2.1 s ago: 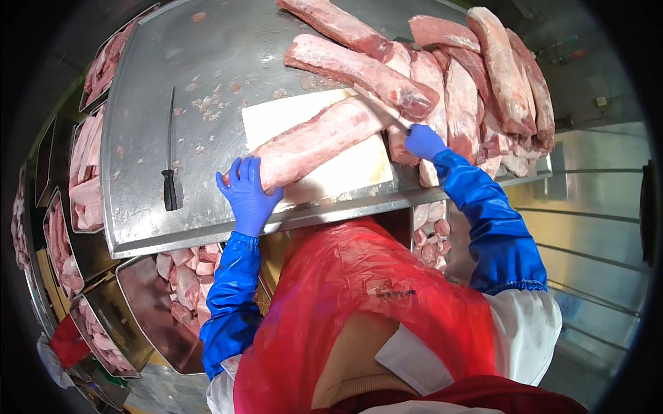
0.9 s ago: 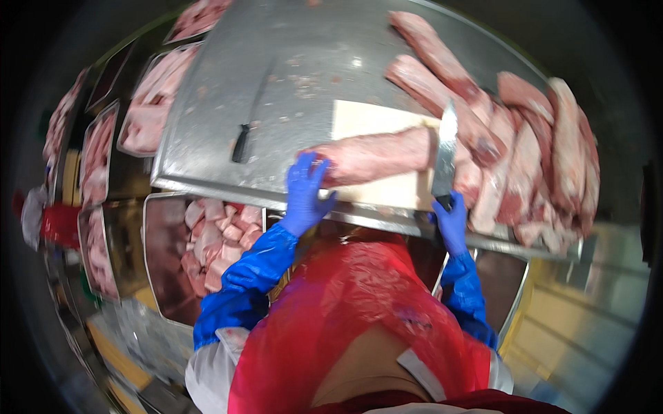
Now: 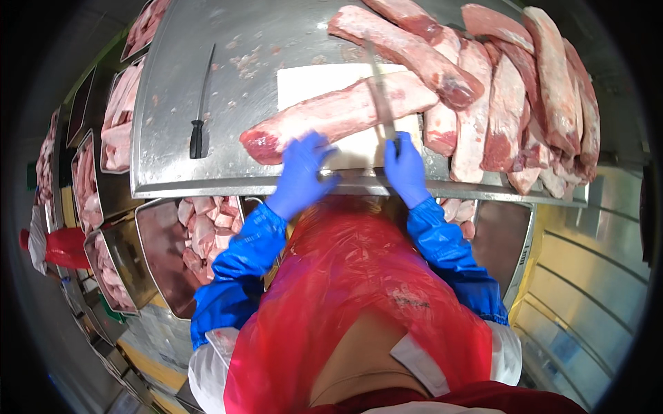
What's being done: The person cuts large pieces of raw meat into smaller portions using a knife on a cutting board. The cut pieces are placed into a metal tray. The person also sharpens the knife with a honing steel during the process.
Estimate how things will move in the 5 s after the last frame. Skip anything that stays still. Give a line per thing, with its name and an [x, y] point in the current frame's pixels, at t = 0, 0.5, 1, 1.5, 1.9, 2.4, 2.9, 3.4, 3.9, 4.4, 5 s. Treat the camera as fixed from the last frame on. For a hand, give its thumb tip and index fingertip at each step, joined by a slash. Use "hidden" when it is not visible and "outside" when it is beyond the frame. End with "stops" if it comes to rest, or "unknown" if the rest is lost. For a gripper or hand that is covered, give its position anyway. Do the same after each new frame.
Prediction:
large knife with black handle: [382, 101] [366, 83] [366, 45] [368, 77] [339, 108] [333, 87] [351, 119] [435, 110] [226, 162] [306, 96] [375, 93]
long pork loin: [337, 115] [336, 138] [309, 118] [316, 113] [314, 115] [318, 109] [289, 114] [264, 102] [264, 102] [252, 109] [330, 103]
cut pork portion with red tip: hidden hidden hidden hidden hidden hidden [378, 91] [400, 120] [234, 221] hidden hidden
left hand: [329, 165]/[326, 141] [314, 192]/[313, 189] [292, 140]/[273, 97] [296, 142]/[272, 106] [314, 141]/[301, 92] [318, 139]/[304, 92] [315, 123]/[294, 79] [397, 103]/[390, 94] [218, 238]/[215, 218] [241, 94]/[246, 94] [307, 89]/[302, 79]
right hand: [392, 142]/[397, 138] [363, 102]/[365, 99] [369, 59]/[371, 57] [371, 127]/[377, 119] [361, 153]/[363, 147] [346, 115]/[346, 110] [367, 153]/[368, 147] [425, 134]/[426, 127] [258, 188]/[254, 183] [304, 116]/[302, 110] [376, 130]/[375, 129]

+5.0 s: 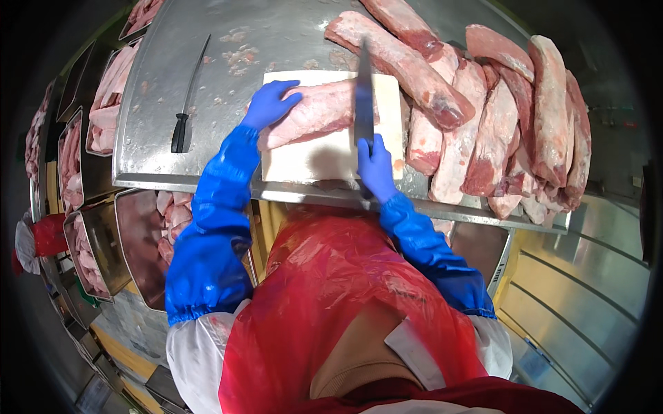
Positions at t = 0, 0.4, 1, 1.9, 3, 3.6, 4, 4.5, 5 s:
large knife with black handle: [364, 106] [331, 59] [320, 120] [404, 120] [408, 43] [436, 64] [364, 140] [335, 103] [328, 98]
long pork loin: [316, 112] [305, 113] [320, 118] [319, 84] hidden hidden hidden hidden hidden
long pork loin: [403, 66] [403, 66] [403, 66] [403, 66] [389, 58] [405, 59] [314, 121] [307, 117] [321, 108]
left hand: [295, 94]/[291, 83] [237, 127]/[232, 116] [298, 145]/[301, 91] [327, 92]/[324, 53] [297, 129]/[320, 126] [425, 92]/[422, 93] [260, 169]/[258, 130] [304, 146]/[287, 100] [303, 140]/[289, 97]
right hand: [359, 144]/[359, 142] [326, 114]/[332, 108] [324, 160]/[325, 156] [395, 145]/[400, 131] [412, 59]/[412, 59] [436, 72]/[430, 75] [357, 164]/[354, 164] [356, 135]/[357, 126] [344, 121]/[345, 128]

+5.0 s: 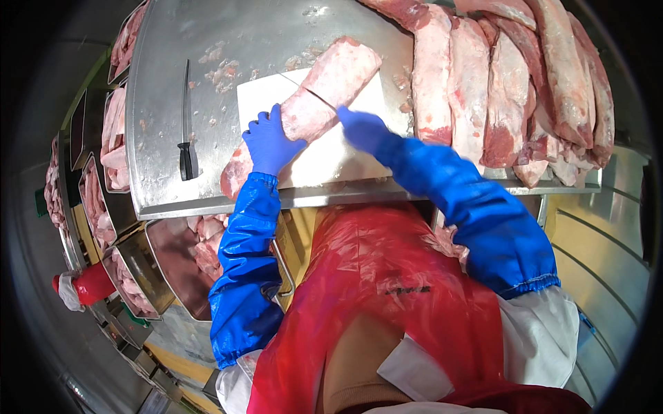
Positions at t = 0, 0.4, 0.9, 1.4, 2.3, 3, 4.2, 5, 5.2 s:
large knife with black handle: [316, 96] [411, 110] [271, 141] [300, 132] [336, 102] [317, 93] [230, 162] [442, 112] [448, 114]
long pork loin: [302, 114] [239, 143] [239, 143] [251, 151] [311, 124] [317, 107] [224, 210] hidden hidden
cut pork portion: hidden [334, 77] [285, 202] hidden hidden hidden hidden hidden hidden
long pork loin: [399, 10] [399, 10] [399, 10] [399, 10] [399, 10] [399, 10] [399, 10] outside outside
left hand: [301, 145]/[275, 107] [328, 62]/[317, 48] [273, 202]/[256, 181] [231, 138]/[235, 130] [272, 143]/[247, 121] [306, 136]/[299, 95] [238, 218]/[219, 210] [407, 35]/[399, 8] [423, 20]/[414, 2]
right hand: [337, 116]/[342, 121] [417, 147]/[416, 148] [288, 176]/[285, 168] [298, 147]/[298, 143] [351, 146]/[355, 144] [332, 125]/[334, 116] [240, 169]/[235, 163] [436, 138]/[432, 132] [443, 140]/[439, 134]

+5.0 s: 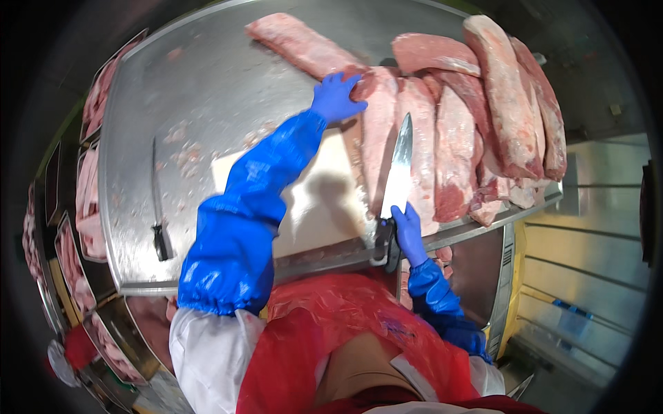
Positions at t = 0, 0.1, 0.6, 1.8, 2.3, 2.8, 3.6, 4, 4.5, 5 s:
large knife with black handle: [397, 181] [403, 182] [337, 85] [333, 177] [354, 184] [367, 175] [314, 208] [298, 172] [310, 185] [373, 186]
long pork loin: [308, 49] [307, 46] [308, 62] [235, 215] [256, 215] [267, 226] [265, 224] [271, 210] [251, 223] [218, 193]
left hand: [362, 108]/[354, 79] [378, 87]/[369, 67] [283, 81]/[266, 80] [253, 237]/[226, 191] [296, 162]/[291, 151] [239, 239]/[212, 213] [282, 231]/[263, 182] [281, 223]/[263, 173] [281, 218]/[264, 168] [315, 133]/[299, 116]
right hand: [392, 207]/[388, 201] [399, 208]/[395, 202] [337, 103]/[331, 105] [328, 205]/[330, 204] [348, 206]/[348, 199] [359, 193]/[360, 189] [339, 245]/[341, 239] [321, 204]/[321, 197] [332, 219]/[332, 213] [368, 210]/[365, 206]

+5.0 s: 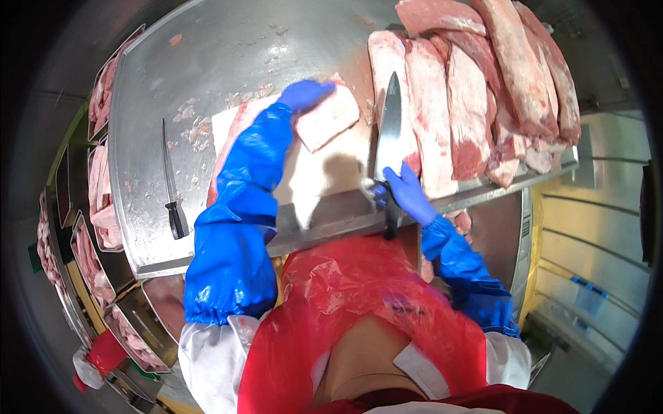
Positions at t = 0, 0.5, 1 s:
large knife with black handle: [390, 145] [275, 174] [292, 136]
long pork loin: [230, 145] [230, 145] [215, 180]
cut pork portion: [326, 114] [274, 223] hidden
left hand: [328, 96]/[310, 82] [247, 225]/[247, 217] [241, 178]/[213, 160]
right hand: [387, 169]/[383, 166] [295, 206]/[290, 202] [295, 160]/[299, 160]

